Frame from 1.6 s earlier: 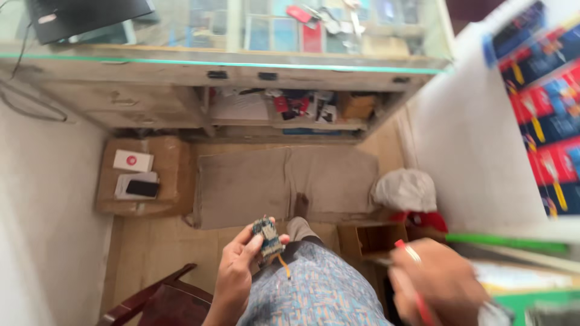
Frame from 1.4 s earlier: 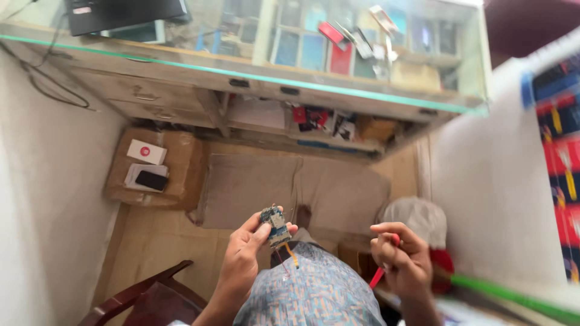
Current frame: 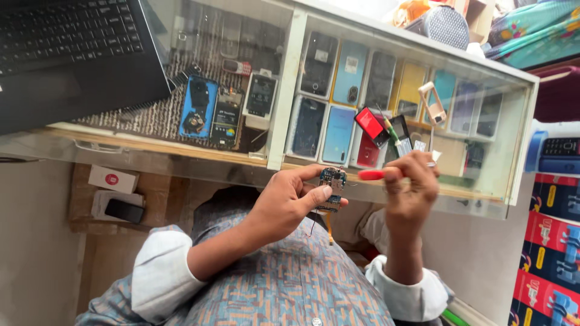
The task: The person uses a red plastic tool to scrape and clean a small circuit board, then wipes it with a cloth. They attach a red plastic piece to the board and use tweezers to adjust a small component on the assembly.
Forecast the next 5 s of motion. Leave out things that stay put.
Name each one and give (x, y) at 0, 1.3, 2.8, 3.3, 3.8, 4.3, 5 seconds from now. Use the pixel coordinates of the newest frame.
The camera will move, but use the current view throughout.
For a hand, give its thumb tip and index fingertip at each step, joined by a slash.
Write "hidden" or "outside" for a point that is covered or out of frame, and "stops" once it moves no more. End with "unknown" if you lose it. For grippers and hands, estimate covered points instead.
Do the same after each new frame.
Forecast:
small phone circuit board with screen: (330, 189) (349, 162) (351, 163) (351, 164) (343, 166) (347, 170) (343, 173)
red plastic toothbrush: (399, 172) (383, 137) (387, 145) (381, 148) (374, 165) (376, 171) (381, 163)
left hand: (329, 188)/(340, 176) (352, 161)/(360, 149) (354, 163)/(362, 151) (334, 158)/(359, 151) (332, 159)/(350, 155) (336, 166)/(352, 161) (332, 167)/(354, 165)
right hand: (382, 168)/(376, 172) (369, 136)/(391, 122) (357, 150)/(385, 142) (355, 154)/(382, 149) (350, 166)/(378, 160) (372, 164)/(388, 163) (371, 161)/(382, 164)

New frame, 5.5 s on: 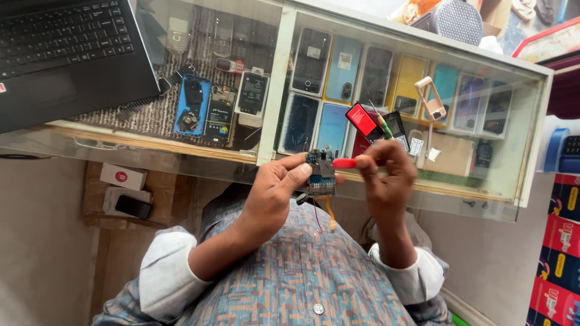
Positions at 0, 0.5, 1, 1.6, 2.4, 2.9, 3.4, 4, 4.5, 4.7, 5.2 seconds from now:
small phone circuit board with screen: (321, 174) (321, 168) (319, 157) (322, 152) (307, 132) (310, 132) (324, 150) (321, 172) (325, 176) (320, 169) (318, 165)
red plastic toothbrush: (370, 163) (357, 172) (359, 166) (350, 167) (356, 156) (361, 148) (369, 147) (348, 163) (361, 113) (422, 124) (380, 165)
left hand: (310, 165)/(333, 164) (310, 165)/(330, 161) (310, 156)/(329, 155) (311, 150)/(329, 147) (292, 130)/(305, 115) (299, 137)/(311, 121) (313, 156)/(321, 135) (324, 189)/(326, 167) (321, 174)/(330, 162) (318, 169)/(326, 153) (318, 159)/(329, 149)
right hand: (365, 160)/(373, 162) (328, 177)/(357, 177) (325, 170)/(354, 172) (324, 167)/(356, 171) (327, 157)/(321, 157) (332, 151)/(328, 150) (345, 159)/(348, 158) (342, 183)/(338, 178) (369, 135)/(365, 135) (432, 127)/(411, 122) (371, 159)/(377, 162)

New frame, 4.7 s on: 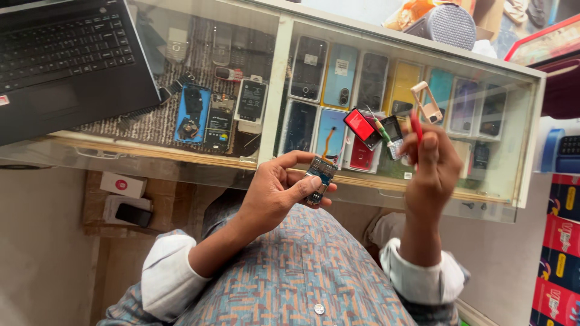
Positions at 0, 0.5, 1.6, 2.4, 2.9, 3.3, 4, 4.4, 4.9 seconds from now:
small phone circuit board with screen: (319, 179) (317, 176) (312, 177) (314, 160) (313, 162) (318, 179) (327, 189) (327, 189) (328, 194)
red plastic toothbrush: (417, 134) (377, 174) (352, 166) (361, 163) (381, 166) (392, 192) (388, 198) (386, 193) (369, 189)
left hand: (317, 180)/(324, 164) (317, 169)/(327, 159) (312, 166)/(322, 157) (311, 152)/(320, 139) (310, 153)/(320, 142) (309, 164)/(331, 159) (315, 179)/(339, 171) (322, 186)/(337, 173) (328, 191)/(338, 175)
right hand: (426, 137)/(406, 132) (368, 168)/(374, 171) (330, 158)/(341, 163) (343, 151)/(354, 157) (375, 160)/(380, 167) (396, 189)/(392, 185) (390, 194)/(389, 195) (385, 188)/(387, 191) (361, 180)/(374, 185)

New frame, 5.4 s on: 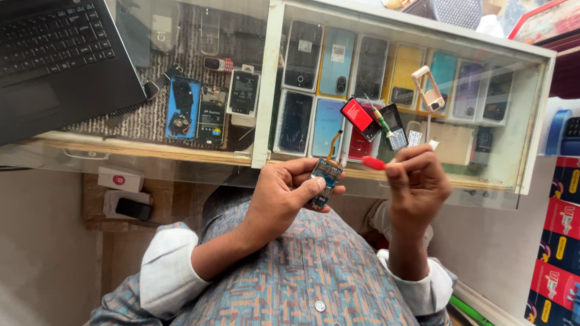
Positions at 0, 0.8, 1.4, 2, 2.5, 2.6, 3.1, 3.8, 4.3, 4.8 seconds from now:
small phone circuit board with screen: (324, 183) (321, 182) (323, 181) (313, 172) (315, 172) (316, 172) (317, 171) (316, 177) (319, 173) (321, 183)
red plastic toothbrush: (391, 168) (359, 172) (343, 180) (397, 173) (347, 203) (349, 204) (362, 189) (365, 165) (370, 164) (388, 174)
left hand: (323, 179)/(335, 166) (320, 182)/(333, 166) (323, 182)/(331, 164) (313, 176)/(321, 154) (295, 158)/(322, 157) (294, 157)/(321, 158) (301, 161)/(320, 159) (310, 163)/(326, 171) (317, 173)/(327, 165) (322, 182)/(329, 171)
right hand: (386, 162)/(395, 170) (341, 163)/(355, 169) (334, 172)/(347, 178) (390, 172)/(397, 170) (314, 196)/(319, 181) (316, 196)/(320, 181) (333, 177)/(338, 167) (343, 156)/(344, 154) (339, 164)/(340, 159) (386, 189)/(367, 173)

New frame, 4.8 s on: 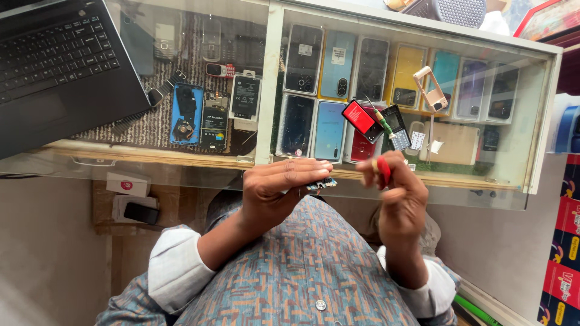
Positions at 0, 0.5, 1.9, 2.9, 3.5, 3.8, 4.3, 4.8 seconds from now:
small phone circuit board with screen: (319, 184) (314, 189) (313, 200) (311, 200) (318, 199) (315, 202) (300, 168) (302, 165)
red plastic toothbrush: (385, 174) (344, 195) (341, 201) (342, 200) (362, 201) (348, 207) (371, 176) (347, 182)
left hand: (319, 183)/(326, 171) (310, 177)/(321, 167) (309, 186)/(317, 177) (308, 189)/(318, 177) (311, 191)/(319, 183) (306, 190)/(317, 182) (295, 161)/(302, 146) (286, 156)/(291, 138)
right hand: (382, 189)/(364, 173) (345, 193)/(344, 205) (338, 191)/(339, 196) (351, 195)/(351, 204) (362, 199)/(358, 209) (341, 203)/(344, 212) (366, 180)/(361, 182) (321, 189)/(326, 177)

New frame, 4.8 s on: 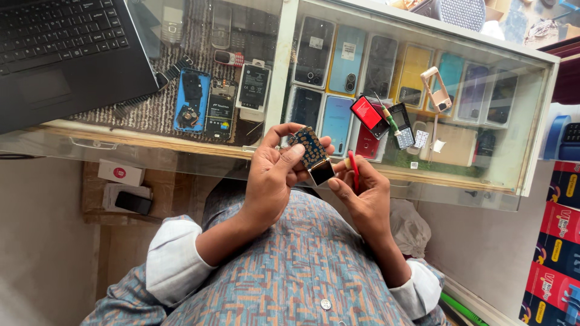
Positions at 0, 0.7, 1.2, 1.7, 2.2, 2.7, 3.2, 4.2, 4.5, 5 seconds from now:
small phone circuit board with screen: (313, 155) (313, 172) (309, 169) (306, 168) (299, 167) (261, 152) (221, 170) (215, 233) (203, 232) (173, 209)
red plastic toothbrush: (355, 175) (347, 195) (352, 180) (342, 180) (333, 181) (358, 179) (386, 168) (390, 173) stops
left hand: (298, 145)/(303, 127) (288, 159)/(303, 133) (284, 152)/(313, 142) (280, 144)/(312, 145) (295, 179)/(303, 138) (264, 166)/(265, 126) (221, 173)/(219, 139) (209, 240)/(202, 204) (199, 239)/(191, 203) (167, 216)/(163, 182)
right hand: (330, 180)/(334, 169) (342, 194)/(342, 193) (348, 180)/(344, 169) (331, 180)/(335, 174) (322, 183)/(326, 179) (356, 186)/(362, 181) (383, 168)/(388, 164) (310, 176)/(337, 147) (266, 149)/(294, 112) (279, 155)/(315, 127)

